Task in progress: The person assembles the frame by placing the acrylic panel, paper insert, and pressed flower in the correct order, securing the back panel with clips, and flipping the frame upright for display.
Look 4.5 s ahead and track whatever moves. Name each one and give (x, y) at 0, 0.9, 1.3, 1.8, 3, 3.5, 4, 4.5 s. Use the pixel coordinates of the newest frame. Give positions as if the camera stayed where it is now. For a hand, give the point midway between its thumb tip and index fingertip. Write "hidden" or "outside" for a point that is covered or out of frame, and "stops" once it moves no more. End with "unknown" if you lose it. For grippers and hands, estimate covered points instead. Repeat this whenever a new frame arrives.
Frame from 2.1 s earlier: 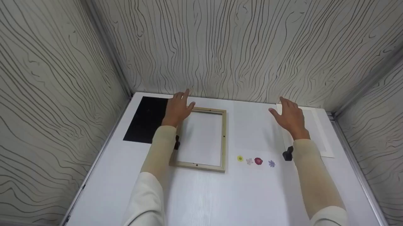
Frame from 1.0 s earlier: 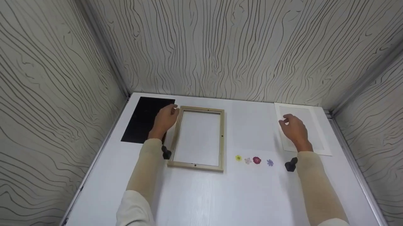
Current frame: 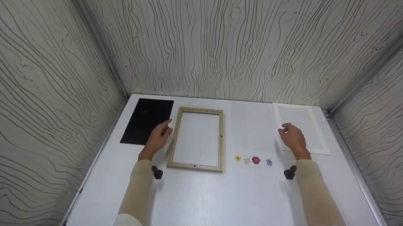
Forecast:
left hand: (177, 130) (178, 144) (179, 147) (178, 150) stops
right hand: (285, 133) (278, 145) (274, 146) stops

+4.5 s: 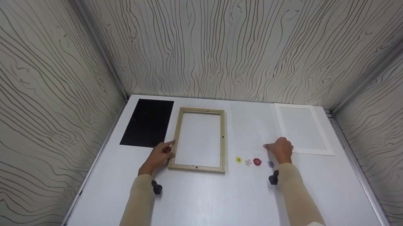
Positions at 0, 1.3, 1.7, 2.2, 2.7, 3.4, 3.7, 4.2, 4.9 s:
right hand: (275, 150) (276, 151) (277, 149) (277, 145) (279, 140) (282, 138) (282, 137) (283, 136) (284, 134)

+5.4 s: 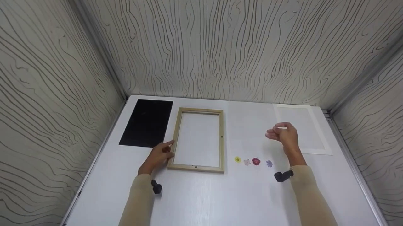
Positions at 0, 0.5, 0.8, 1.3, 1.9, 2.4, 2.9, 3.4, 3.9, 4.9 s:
clear acrylic panel: (253, 120) (248, 118) (246, 118) (242, 117) (238, 118) (233, 118) (228, 117) (223, 117) (218, 117) (208, 121)
left hand: (179, 153) (179, 153) (179, 152) (178, 150) (185, 142) (197, 138) (206, 134) (207, 133) (204, 137) (190, 140)
right hand: (279, 131) (275, 129) (273, 129) (269, 128) (266, 129) (260, 131) (254, 133) (249, 136) (244, 138) (234, 142)

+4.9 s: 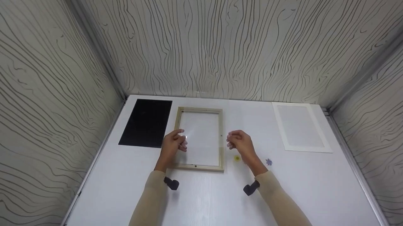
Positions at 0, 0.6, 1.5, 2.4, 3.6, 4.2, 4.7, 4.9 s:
clear acrylic panel: (207, 120) (202, 126) (199, 133) (198, 136) stops
left hand: (190, 139) (185, 142) (181, 147) (180, 152) (180, 152) (179, 155) stops
right hand: (233, 141) (228, 145) (224, 151) (224, 156) stops

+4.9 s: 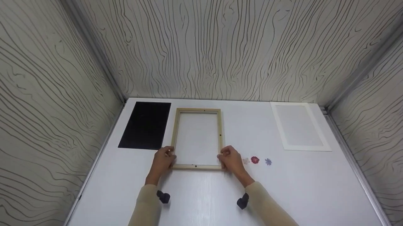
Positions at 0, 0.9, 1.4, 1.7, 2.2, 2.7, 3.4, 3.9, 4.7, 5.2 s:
left hand: (180, 157) (178, 158) (178, 158) (178, 158) (181, 156) (184, 153) (184, 153) (184, 153) (184, 152) (184, 149)
right hand: (224, 159) (225, 160) (225, 160) (225, 160) (230, 156) (252, 144) (299, 138) (323, 147) (331, 151) (323, 154)

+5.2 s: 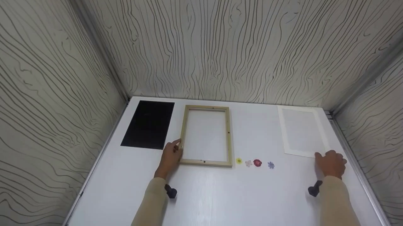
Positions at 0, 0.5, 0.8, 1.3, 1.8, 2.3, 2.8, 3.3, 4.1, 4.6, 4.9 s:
white paper mat border: (305, 131) (304, 134) (304, 135) (304, 134) (301, 132) (298, 130) (297, 127) (294, 124) (285, 118) (280, 117) (276, 116)
right hand: (327, 159) (328, 162) (326, 162) (330, 159) (329, 155) (328, 153) (325, 152) (321, 148) (312, 142) (308, 141) (305, 140)

